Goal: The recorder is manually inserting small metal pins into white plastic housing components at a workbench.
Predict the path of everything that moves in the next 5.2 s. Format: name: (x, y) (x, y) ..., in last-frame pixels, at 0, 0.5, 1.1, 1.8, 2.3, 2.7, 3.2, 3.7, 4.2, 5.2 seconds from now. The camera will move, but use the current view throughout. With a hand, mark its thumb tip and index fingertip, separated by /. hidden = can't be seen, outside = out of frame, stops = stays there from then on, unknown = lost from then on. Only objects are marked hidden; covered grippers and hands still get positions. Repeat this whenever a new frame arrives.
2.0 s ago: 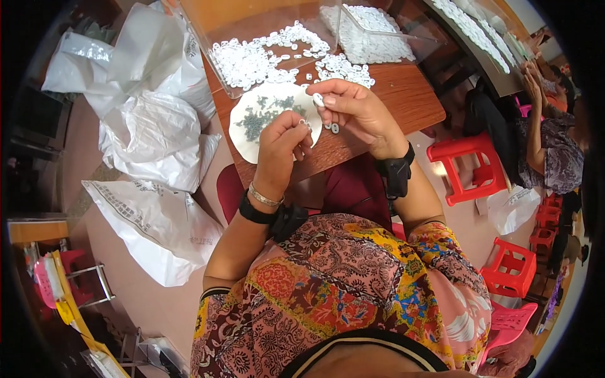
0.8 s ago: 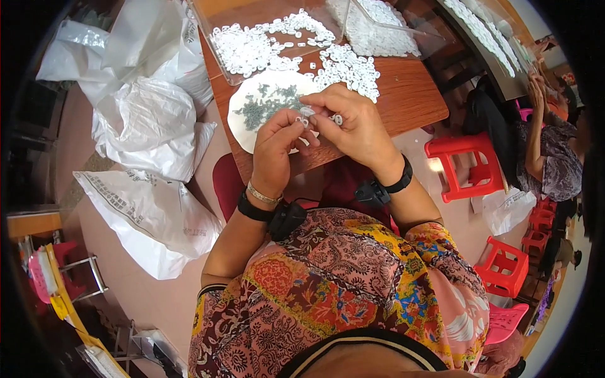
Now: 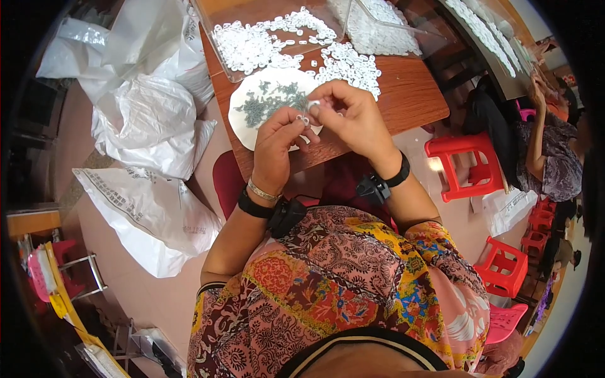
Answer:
white plastic housing base: (303, 120) (299, 118) (302, 119) (301, 121) (304, 124) (304, 124) (294, 128) (330, 56) hidden hidden
white oval plastic housing cover: (314, 104) (308, 103) (305, 105) (301, 116) (303, 120) (304, 121) (294, 126) (330, 55) hidden hidden
left hand: (298, 119)/(307, 125) (296, 121)/(301, 127) (300, 124)/(300, 133) (299, 125)/(296, 135) (296, 119)/(301, 134) (295, 118)/(304, 131) (282, 122)/(290, 139) (267, 114)/(283, 125) (258, 110)/(273, 119) (260, 109)/(273, 120)
right hand: (316, 110)/(310, 101) (317, 104)/(312, 99) (314, 107)/(308, 99) (309, 119)/(303, 110) (309, 131)/(302, 114) (305, 132)/(301, 113) (294, 132)/(290, 119) (327, 61)/(327, 46) (358, 52)/(359, 49) (348, 82)/(350, 79)

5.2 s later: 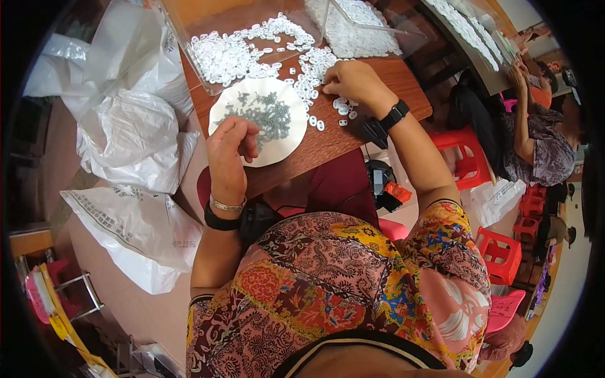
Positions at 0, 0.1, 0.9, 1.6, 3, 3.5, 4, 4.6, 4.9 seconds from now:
white plastic housing base: hidden hidden hidden (277, 128) (230, 114) (240, 114) (260, 120) (263, 120) (267, 122)
left hand: (241, 122)/(255, 132) (242, 123)/(256, 132) (244, 122)/(254, 131) (272, 130)/(276, 138) (221, 112)/(229, 123) (237, 116)/(240, 127) (256, 122)/(262, 131) (260, 123)/(263, 132) (264, 125)/(266, 133)
right hand: (330, 88)/(332, 84) (329, 92)/(330, 87) (334, 89)/(336, 85) (287, 126)/(280, 118) (265, 126)/(261, 120) (266, 111)/(268, 109) (265, 115)/(265, 114) (267, 112)/(269, 117) (270, 115)/(273, 119)

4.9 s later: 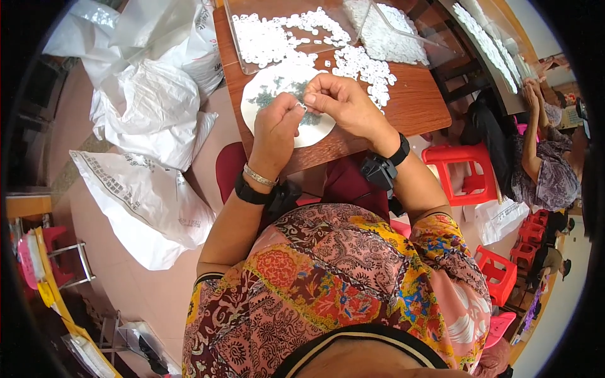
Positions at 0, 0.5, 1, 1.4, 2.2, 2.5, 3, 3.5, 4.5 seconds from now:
white plastic housing base: (302, 106) (304, 108) (304, 107) (306, 109) (304, 111) (292, 105) (272, 97) (274, 97) (279, 99)
left hand: (299, 108)/(299, 117) (302, 111)/(301, 117) (302, 108)/(302, 117) (302, 110)/(300, 119) (305, 112)/(300, 123) (282, 104)/(284, 113) (267, 98)/(269, 107) (270, 98)/(272, 108) (277, 101)/(279, 111)
right hand: (307, 99)/(308, 103) (307, 105)/(308, 108) (307, 99)/(306, 104) (306, 104)/(308, 109) (307, 107)/(314, 111) (318, 71)/(316, 73) (327, 62)/(328, 58) (328, 65)/(331, 62) (342, 80)/(340, 74)

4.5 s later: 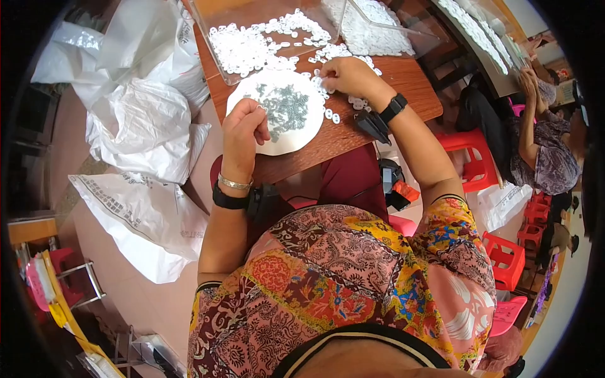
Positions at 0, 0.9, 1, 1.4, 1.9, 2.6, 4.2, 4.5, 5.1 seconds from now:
white plastic housing base: (262, 108) hidden hidden hidden hidden (270, 105) (276, 110) (281, 113) (292, 117)
white oval plastic housing cover: hidden hidden hidden hidden hidden (280, 104) (284, 107) (284, 106) (293, 104)
left hand: (260, 110)/(263, 119) (280, 116)/(280, 125) (281, 116)/(282, 126) (281, 113)/(283, 123) (278, 115)/(280, 123) (264, 106)/(274, 114) (268, 110)/(278, 115) (275, 112)/(285, 118) (289, 118)/(291, 127)
right hand: (326, 80)/(324, 74) (326, 79)/(327, 76) (326, 80)/(328, 76) (328, 79)/(327, 78) (326, 88)/(326, 82) (291, 105)/(279, 97) (289, 106)/(284, 107) (292, 104)/(286, 102) (303, 102)/(296, 98)

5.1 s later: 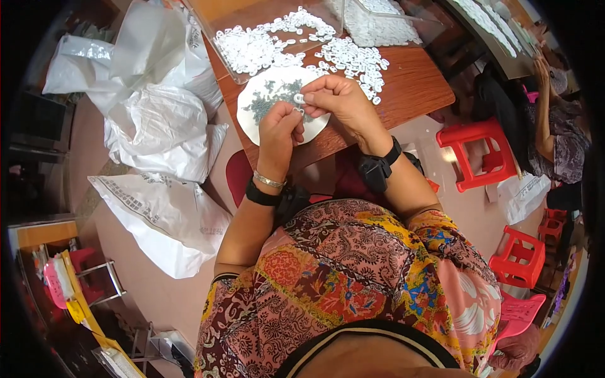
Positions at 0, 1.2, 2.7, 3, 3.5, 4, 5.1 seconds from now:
white plastic housing base: hidden hidden hidden hidden hidden (281, 102) (246, 98)
left hand: (296, 112)/(299, 120) (298, 112)/(304, 123) (270, 106)/(284, 108) (271, 106)/(284, 109) (277, 108)/(289, 111) (271, 101)/(287, 112) (245, 99)/(251, 104)
right hand: (309, 95)/(303, 92) (306, 121)/(300, 106) outside (356, 76)/(356, 72) (346, 72)/(349, 71) (290, 105)/(286, 99) (295, 103)/(295, 101)

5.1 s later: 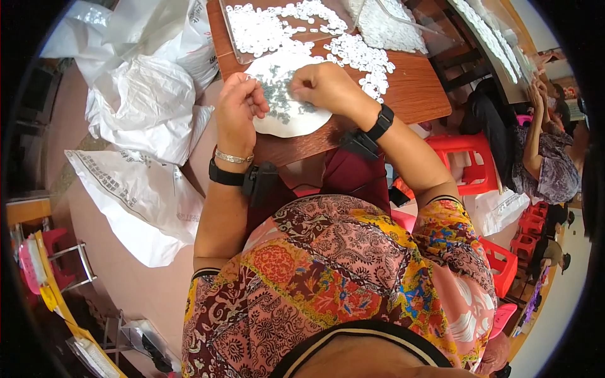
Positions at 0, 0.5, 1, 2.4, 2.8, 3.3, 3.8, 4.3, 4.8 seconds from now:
white plastic housing base: (251, 78) (282, 90) (288, 91) (295, 94) (295, 97) (275, 87) (276, 87) (288, 89) (292, 90)
white oval plastic housing cover: hidden hidden hidden hidden hidden hidden (336, 58) (315, 81) (304, 94)
left hand: (249, 80)/(255, 86) (281, 93)/(284, 99) (288, 94)/(289, 100) (295, 96)/(298, 105) (297, 100)/(299, 107) (275, 90)/(277, 98) (277, 91)/(278, 98) (289, 91)/(294, 98) (286, 91)/(294, 98)
right hand: (298, 92)/(298, 90) (299, 80)/(292, 75) (299, 75)/(299, 80) (297, 85)/(302, 93) (296, 90)/(303, 99) (343, 52)/(344, 53) (339, 60)/(339, 58) (321, 81)/(314, 75) (310, 100)/(301, 90)

